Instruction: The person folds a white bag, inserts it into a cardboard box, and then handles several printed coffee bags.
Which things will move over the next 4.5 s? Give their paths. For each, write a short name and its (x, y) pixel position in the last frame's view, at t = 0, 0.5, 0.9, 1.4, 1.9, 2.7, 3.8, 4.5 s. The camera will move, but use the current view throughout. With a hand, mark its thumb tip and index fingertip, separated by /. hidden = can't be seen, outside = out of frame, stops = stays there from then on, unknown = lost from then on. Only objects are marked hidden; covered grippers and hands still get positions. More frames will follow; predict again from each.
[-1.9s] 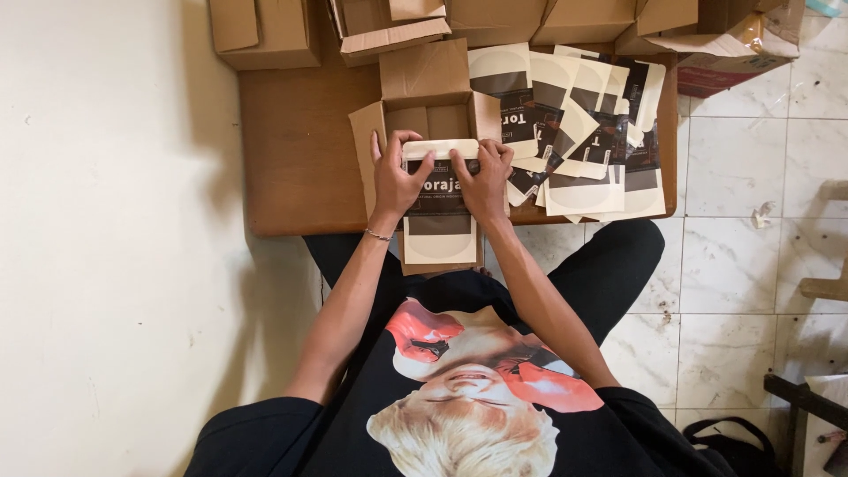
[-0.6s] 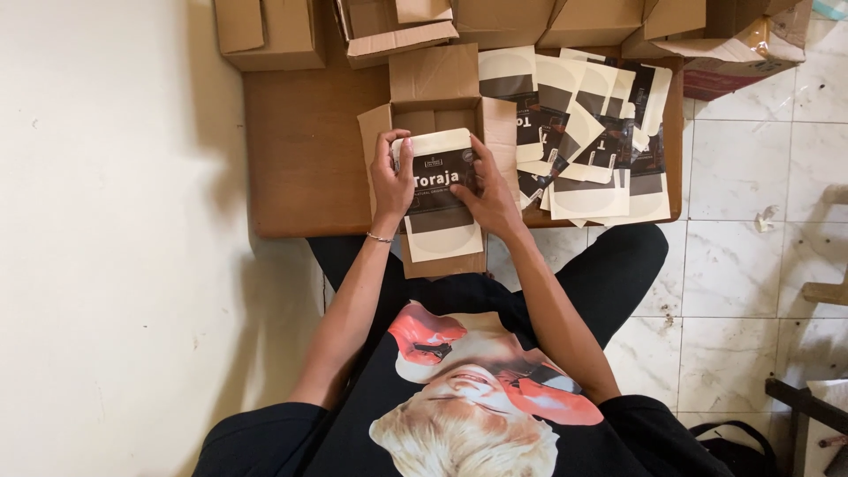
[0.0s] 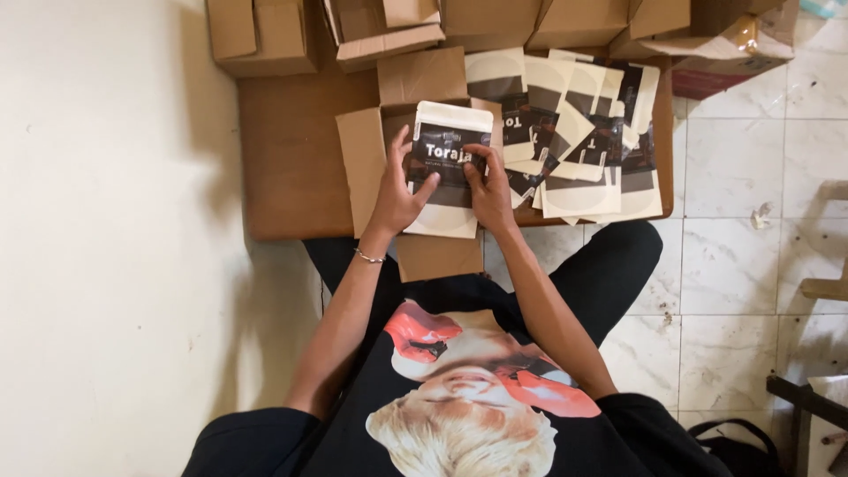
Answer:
stack of Toraja coffee bags: (447, 170) (436, 145) (444, 138) (427, 126) (432, 123) (440, 127) (440, 135) (446, 138)
left hand: (434, 178)/(405, 124) (413, 158)/(401, 137) (426, 171)/(402, 124) (420, 164)/(386, 122) (419, 172)/(386, 121) (428, 176)/(415, 138) (436, 183)/(424, 156) (404, 159)/(416, 176)
right hand: (468, 164)/(467, 146) (446, 194)/(452, 152) (454, 166)/(460, 152) (442, 189)/(453, 150) (464, 173)/(460, 162) (447, 177)/(453, 162) (443, 180)/(460, 140) (465, 158)/(455, 158)

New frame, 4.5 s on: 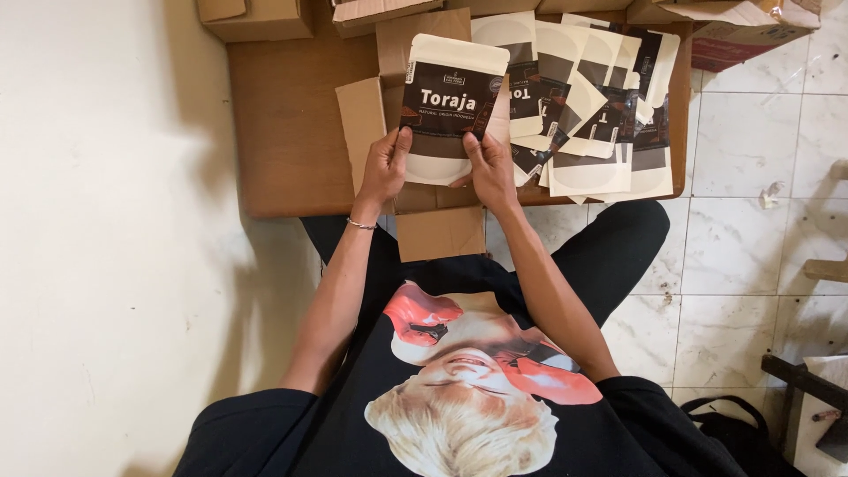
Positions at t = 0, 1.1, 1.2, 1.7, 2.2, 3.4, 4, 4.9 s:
stack of Toraja coffee bags: (448, 111) (429, 94) (430, 96) (431, 127) (451, 139) (436, 114) (434, 115) (446, 138)
left hand: (403, 134)/(416, 152) (419, 147)/(415, 123) (415, 147)/(415, 126) (415, 135)/(420, 139) (446, 149)/(452, 134) (412, 118)/(425, 115) (408, 150)/(408, 133) (421, 155)/(414, 151)
right hand: (468, 133)/(458, 133) (461, 148)/(453, 141) (448, 163)/(453, 140) (447, 138)/(456, 104) (464, 119)/(446, 114) (459, 136)/(459, 116) (479, 131)/(481, 115) (479, 142)/(486, 135)

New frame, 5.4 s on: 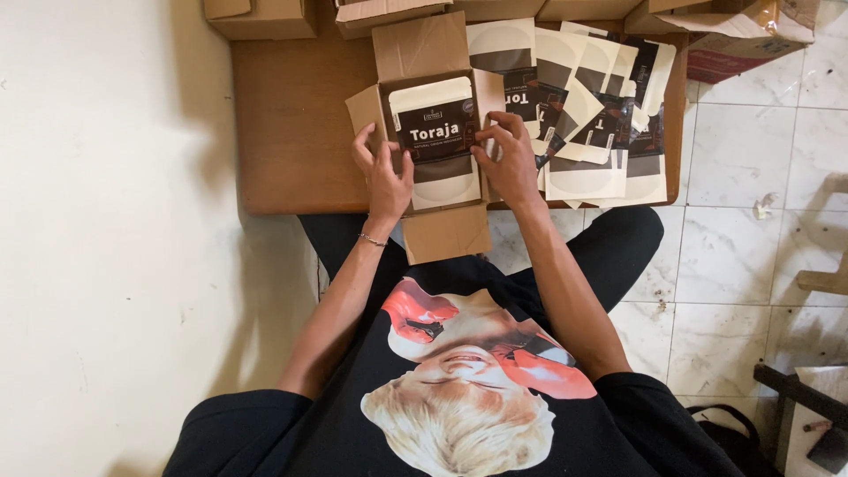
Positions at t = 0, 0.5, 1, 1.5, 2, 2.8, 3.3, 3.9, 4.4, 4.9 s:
left hand: (407, 154)/(398, 153) (405, 159)/(398, 144) (420, 166)/(406, 152) (421, 166)/(406, 150) (420, 166)/(407, 146) (415, 151)/(407, 133) (400, 176)/(381, 137) (389, 173)/(371, 128) (385, 170)/(372, 135) (391, 152)/(373, 123)
right hand: (474, 151)/(480, 141) (471, 158)/(474, 140) (465, 170)/(465, 146) (459, 174)/(463, 144) (456, 175)/(464, 142) (452, 168)/(456, 132) (464, 192)/(486, 147) (466, 194)/(477, 145) (467, 190)/(476, 146) (507, 369)/(459, 331)

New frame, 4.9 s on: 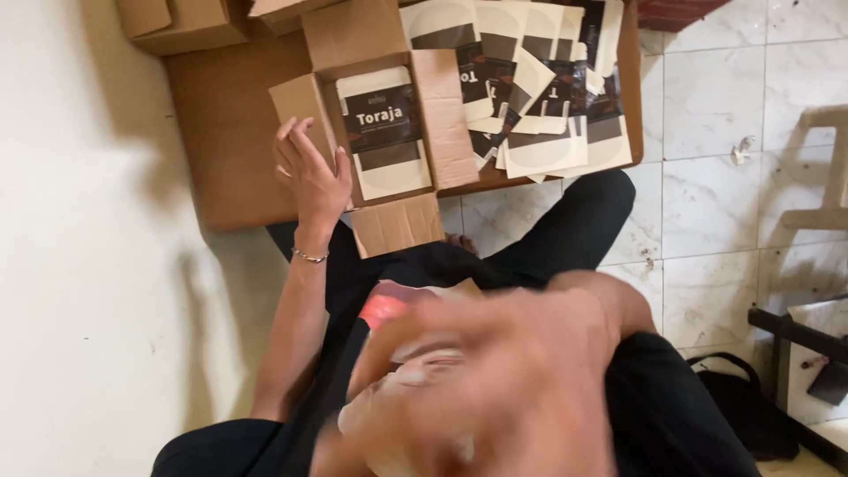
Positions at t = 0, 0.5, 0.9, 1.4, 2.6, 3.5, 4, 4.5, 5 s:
single Toraja coffee bag: (604, 117) (604, 117) (604, 117) (604, 117) (599, 121) (615, 124) (617, 127) (632, 153) (661, 150)
loose pile of printed coffee bags: (525, 85) (525, 85) (525, 85) (525, 85) (537, 82) (564, 85) (570, 86) (548, 76) (543, 78)
left hand: (339, 153)/(315, 125) (423, 153)/(423, 126) (496, 144)/(503, 124) (558, 134)/(573, 107) (551, 158)/(558, 78) (556, 159)/(570, 92) (563, 173)/(575, 93) (549, 187)/(570, 93) (553, 187)/(575, 104)
right hand: (435, 376)/(401, 337) (512, 352)/(475, 307) (517, 313)/(488, 279) (560, 292)/(530, 261) (601, 127)/(615, 138) (638, 155)/(613, 136) (609, 162)/(590, 153) (639, 197)/(622, 193) (660, 208)/(650, 195)

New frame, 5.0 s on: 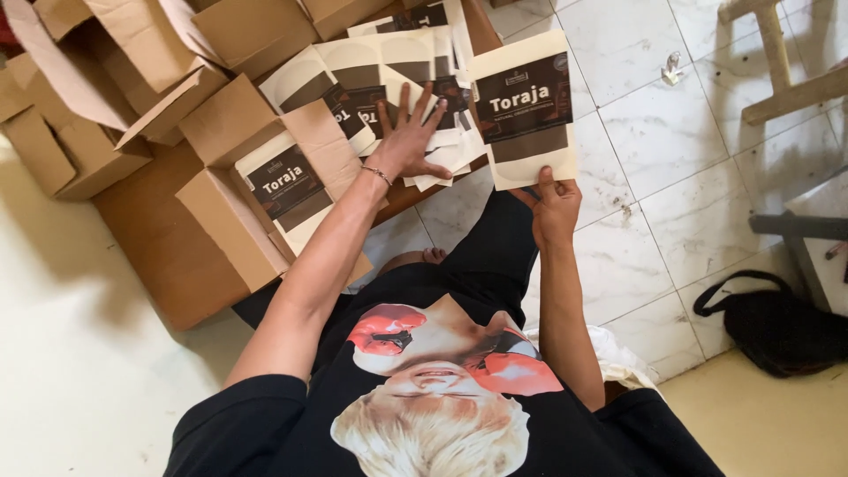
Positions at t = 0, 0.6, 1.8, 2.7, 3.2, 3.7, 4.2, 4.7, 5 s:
single Toraja coffee bag: (526, 114) (415, 124) (381, 164) (398, 183) (388, 188) (333, 214) (242, 212) (253, 199) (257, 189)
loose pile of printed coffee bags: (382, 95) (342, 106) stops
left hand: (455, 182)/(445, 100) (397, 181)/(389, 135) (326, 175)/(349, 154) (349, 196)/(363, 178) (342, 198)/(358, 182) (308, 208)/(291, 171) (210, 205)/(190, 191) (213, 191)/(196, 179) (189, 179)/(215, 186)
right hand: (547, 167)/(542, 157) (444, 179)/(445, 172) (423, 145)/(380, 143) (421, 127)/(386, 134) (413, 125)/(383, 137) (371, 165)/(360, 152) (308, 214)/(295, 193) (258, 170)/(259, 151) (263, 148)/(274, 155)

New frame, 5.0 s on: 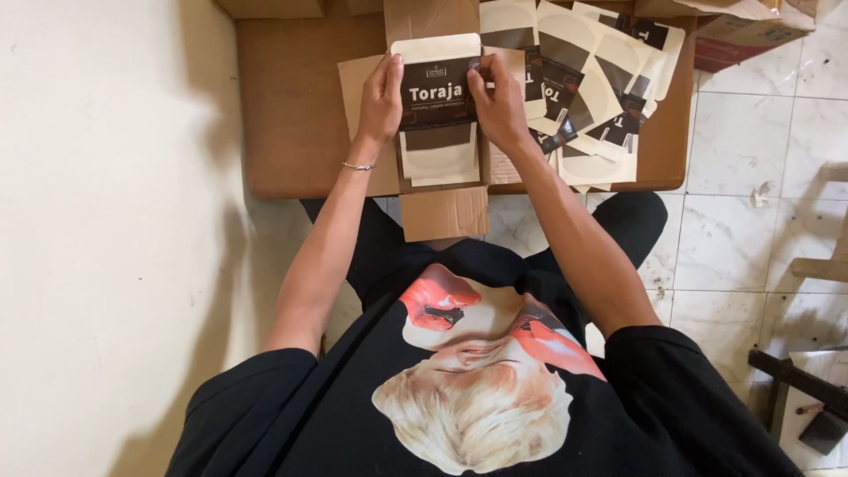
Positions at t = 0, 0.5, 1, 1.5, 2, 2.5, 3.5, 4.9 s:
left hand: (397, 59)/(408, 79) (403, 75)/(408, 83) (404, 78)/(409, 81) (401, 78)/(408, 78) (400, 77)/(408, 78) (403, 79)/(409, 79) (406, 78)/(411, 77) (386, 70)/(398, 80)
right hand: (472, 69)/(476, 81) (477, 65)/(467, 73) (481, 69)/(472, 82) (475, 70)/(473, 81) (469, 70)/(474, 82) (479, 69)/(475, 85) (451, 75)/(477, 84) (474, 70)/(478, 84)

